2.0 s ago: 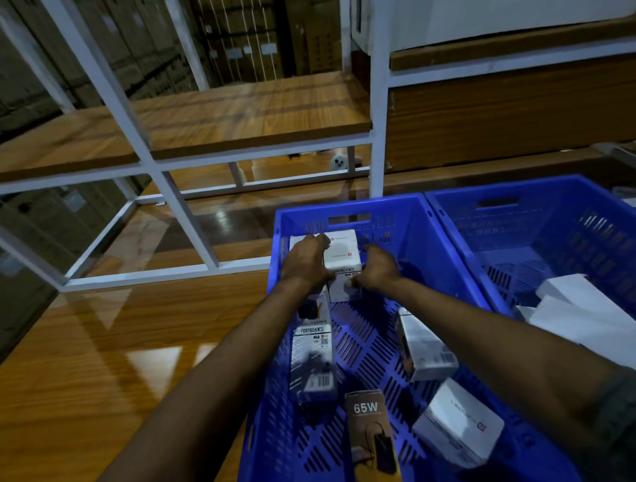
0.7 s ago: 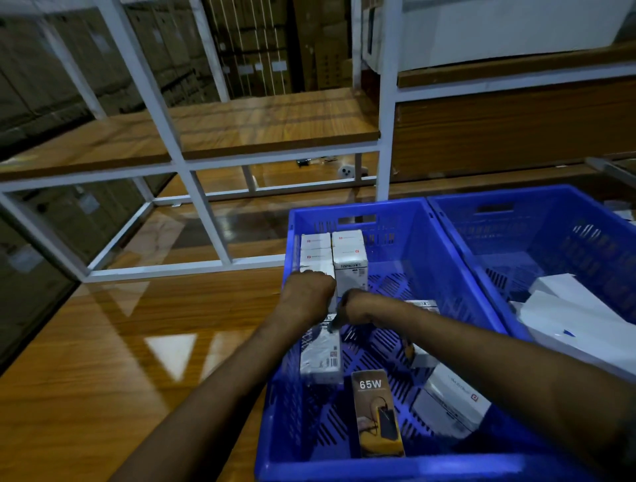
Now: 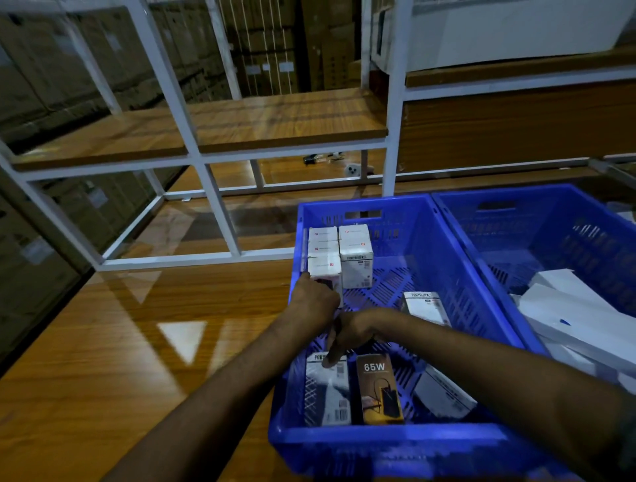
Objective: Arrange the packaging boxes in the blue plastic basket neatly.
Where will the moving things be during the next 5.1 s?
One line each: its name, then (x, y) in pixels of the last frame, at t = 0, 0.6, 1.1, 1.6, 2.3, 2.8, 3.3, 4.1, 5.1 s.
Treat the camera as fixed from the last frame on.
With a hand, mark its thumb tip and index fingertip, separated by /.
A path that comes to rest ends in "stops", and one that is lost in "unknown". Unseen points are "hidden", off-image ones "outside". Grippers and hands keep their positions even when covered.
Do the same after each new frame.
white printed charger box: (327, 389) (329, 394) (332, 388) (358, 305) (357, 290) (360, 283) (376, 278) (364, 289) (360, 276)
left hand: (324, 309)/(324, 299) (321, 353)/(329, 338) (314, 363)/(329, 337) (345, 272)/(335, 259) (380, 256)/(361, 265) (366, 276)/(350, 246) (356, 271)/(357, 255) (353, 295)/(349, 268) (349, 283)/(344, 247)
right hand: (324, 364)/(333, 350) (342, 393)/(323, 363) (339, 378)/(321, 357) (359, 271)/(356, 278) (370, 255)/(356, 246) (375, 259)/(361, 241) (380, 258)/(372, 255) (377, 291)/(374, 267) (364, 291)/(374, 261)

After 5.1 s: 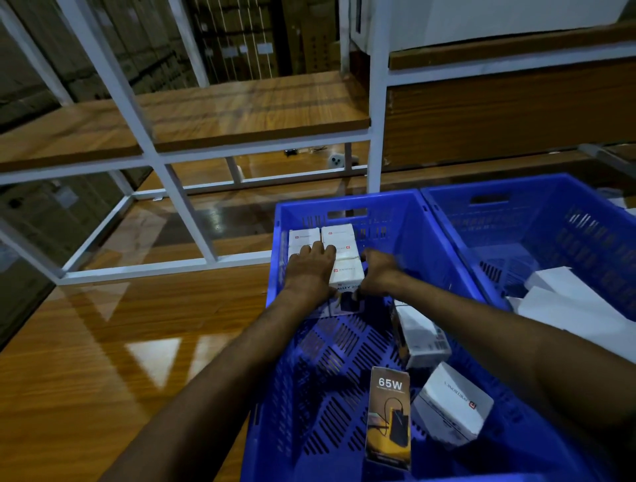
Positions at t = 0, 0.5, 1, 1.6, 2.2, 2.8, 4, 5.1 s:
white printed charger box: (389, 417) (389, 417) (389, 417) (389, 417) (389, 417) (381, 419) (370, 415) (379, 333)
left hand: (334, 293)/(327, 253) (332, 295)/(329, 254) (337, 290)/(330, 260) (337, 299)/(328, 259) (353, 356)/(335, 344) (354, 426)/(349, 413) (347, 400)/(330, 377) (367, 331)/(355, 294)
right hand: (350, 300)/(361, 266) (350, 299)/(360, 264) (348, 298)/(353, 265) (358, 307)/(368, 294) (373, 358)/(379, 351) (385, 420)/(378, 410) (357, 386)/(348, 364) (383, 314)/(367, 298)

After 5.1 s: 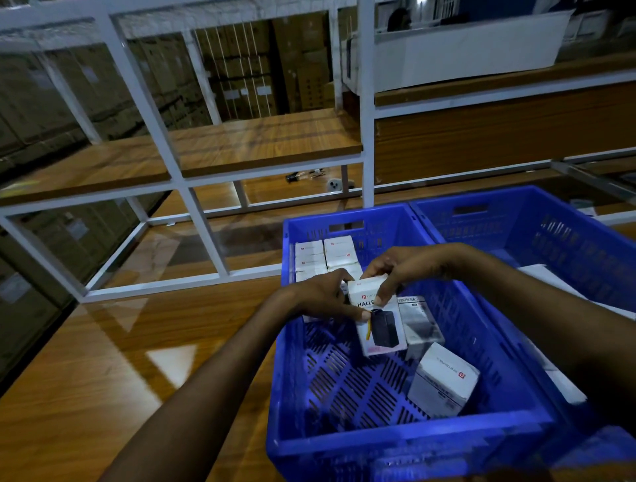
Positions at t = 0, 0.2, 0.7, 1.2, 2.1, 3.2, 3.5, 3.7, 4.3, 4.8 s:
white printed charger box: (378, 316) (388, 301) (390, 256) (380, 248) (368, 251) stops
white printed charger box: (418, 325) (418, 325) (418, 325) (418, 325) (418, 325) (418, 325) (418, 329) (420, 331) (430, 346) (411, 318)
left hand: (368, 315)/(356, 288) (376, 304)/(366, 274) (381, 265)/(371, 236) (369, 255)/(363, 229) (358, 257)/(350, 237) (393, 310)/(383, 310) (406, 346)/(399, 339) (404, 346)/(403, 343) (418, 330)/(411, 331) (396, 314)/(390, 304)
right hand: (380, 300)/(366, 290) (390, 290)/(375, 279) (399, 257)/(383, 239) (389, 253)/(380, 232) (381, 250)/(378, 230) (412, 293)/(407, 279) (433, 327)/(396, 296) (432, 331)/(393, 298) (427, 335)/(406, 308) (426, 307)/(391, 284)

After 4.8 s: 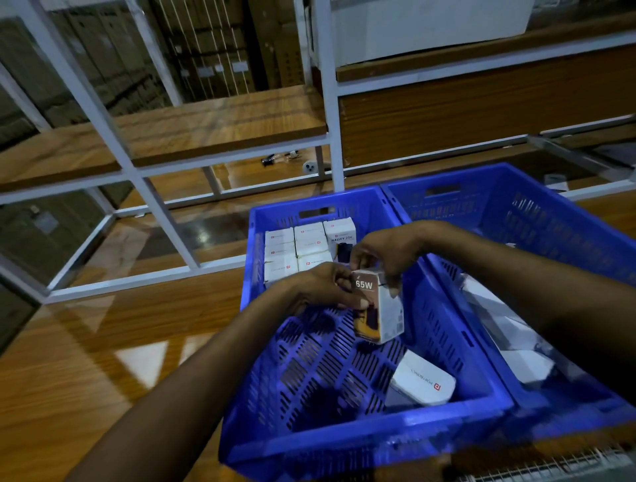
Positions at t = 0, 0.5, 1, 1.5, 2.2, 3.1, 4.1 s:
white printed charger box: (378, 306) (377, 303) (365, 304) (358, 311) (357, 255) (344, 249) (348, 248)
left hand: (362, 304)/(358, 293) (365, 308)/(369, 274) (371, 311)/(363, 278) (360, 312)/(355, 283) (352, 261)/(341, 235) (340, 256)/(324, 233) (350, 256)/(338, 234)
right hand: (392, 295)/(358, 272) (394, 285)/(347, 271) (376, 301)/(345, 268) (359, 302)/(348, 275) (368, 259)/(356, 237) (351, 247)/(347, 226) (358, 251)/(360, 230)

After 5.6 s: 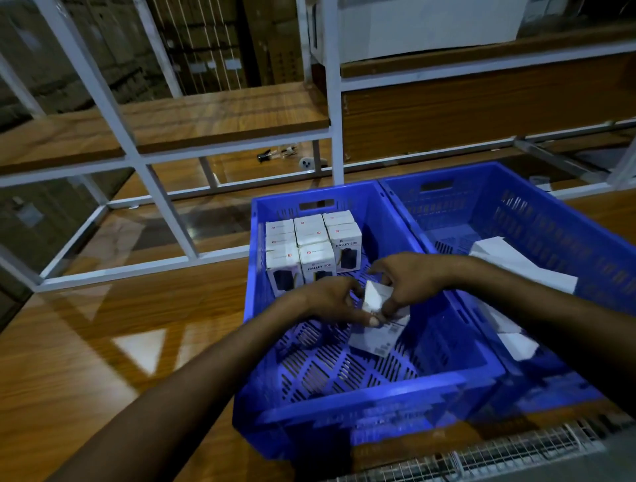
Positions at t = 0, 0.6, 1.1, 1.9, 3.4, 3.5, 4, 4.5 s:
white printed charger box: (380, 318) (365, 273) (359, 264) (350, 268) (347, 261) stops
left hand: (376, 320)/(363, 301) (352, 301)/(342, 291) (336, 257)/(340, 281) (346, 278)/(344, 269) (342, 262)/(330, 234) (342, 265)/(331, 227) (336, 272)/(334, 228) (334, 274)/(331, 232)
right hand: (380, 315)/(368, 280) (391, 274)/(371, 252) (388, 267)/(358, 236) (357, 265)/(352, 225) (358, 259)/(356, 224) (356, 258)/(356, 222) (362, 261)/(358, 223) (360, 272)/(356, 223)

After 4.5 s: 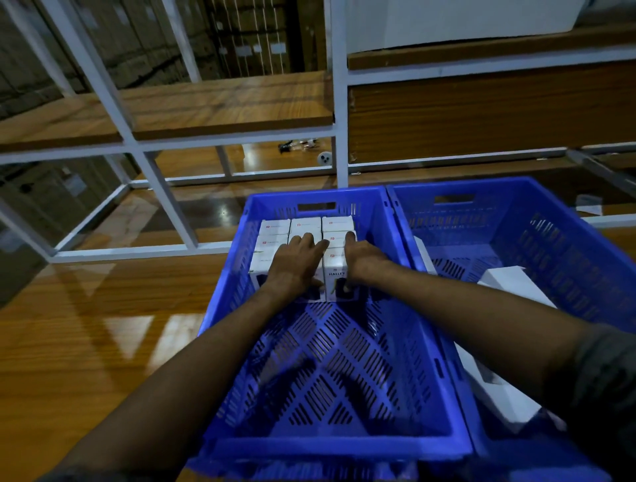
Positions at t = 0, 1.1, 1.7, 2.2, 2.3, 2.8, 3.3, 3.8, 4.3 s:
long plain white box: (512, 303) (512, 303) (512, 303) (512, 303) (512, 303) (533, 338) (513, 280) (481, 243) (466, 228)
left hand: (320, 286)/(323, 240) (306, 347)/(300, 325) (389, 271)/(385, 258) (482, 254)/(474, 242) (486, 275)/(475, 256) (486, 340)/(464, 305) (471, 272)/(463, 241) (478, 237)/(450, 230) (480, 245)/(440, 220)
right hand: (348, 288)/(353, 232) (355, 333)/(357, 312) (452, 270)/(444, 255) (493, 268)/(497, 259) (488, 284)/(497, 275) (503, 329)/(496, 297) (489, 271)/(483, 261) (465, 226)/(458, 234) (468, 223)/(455, 227)

